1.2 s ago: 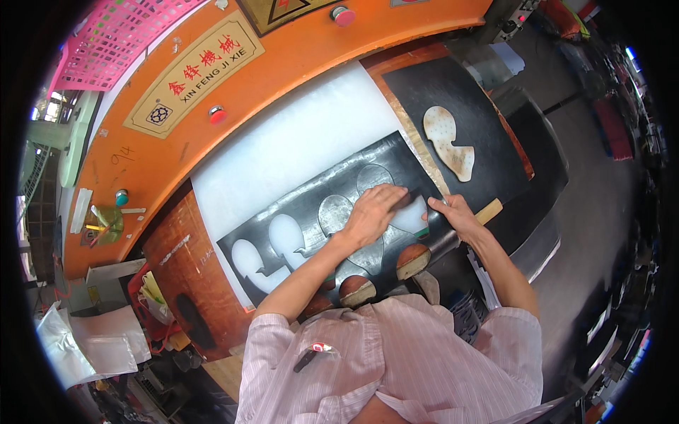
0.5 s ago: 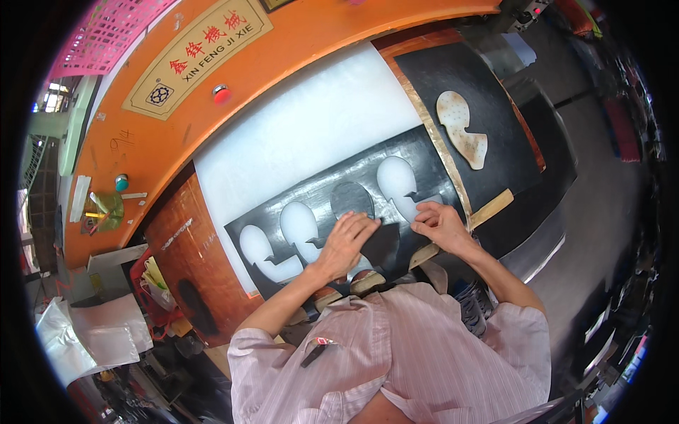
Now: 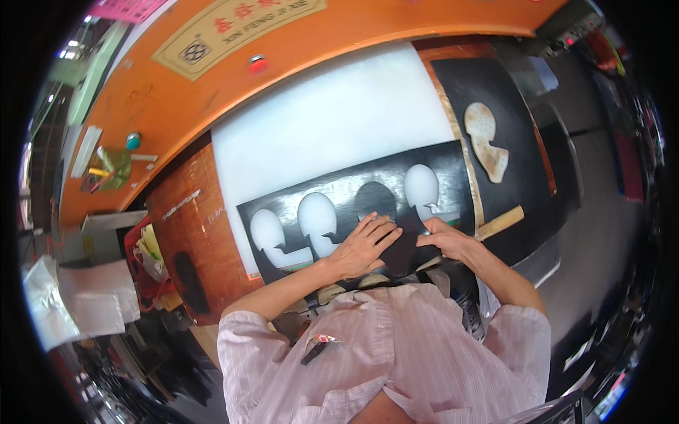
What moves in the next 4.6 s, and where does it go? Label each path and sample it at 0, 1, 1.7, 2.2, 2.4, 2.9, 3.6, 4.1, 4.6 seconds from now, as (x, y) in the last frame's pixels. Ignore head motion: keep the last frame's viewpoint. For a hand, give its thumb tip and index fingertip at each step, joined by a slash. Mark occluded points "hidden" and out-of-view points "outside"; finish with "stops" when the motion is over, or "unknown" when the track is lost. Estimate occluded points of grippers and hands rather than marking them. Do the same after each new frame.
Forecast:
black cut-out shoe pieces: (386, 225) (193, 219) (219, 259) (219, 259) (219, 259) hidden hidden hidden hidden
black sheet with cut-out holes: (348, 217) (369, 224) (376, 222) (359, 244) (368, 244) (442, 264) (435, 339) stops
large uncut glossy black sheet: (560, 185) (560, 185) (560, 185) (560, 185) (560, 185) (560, 185) (560, 185) (560, 185) (558, 224)
left hand: (381, 261)/(400, 231) (198, 236)/(198, 223) (276, 283)/(273, 279) (275, 261)/(280, 272) (305, 256)/(306, 266) (444, 286)/(440, 281) (408, 362)/(416, 354) (408, 329)/(409, 319) (412, 284)/(407, 276)
right hand: (412, 242)/(404, 236) (424, 226)/(426, 235) (468, 199)/(479, 193) (472, 242)/(467, 239) (471, 278)/(468, 283) (501, 350)/(499, 351) (392, 401)/(397, 402) (443, 315)/(443, 313) (475, 261)/(472, 267)

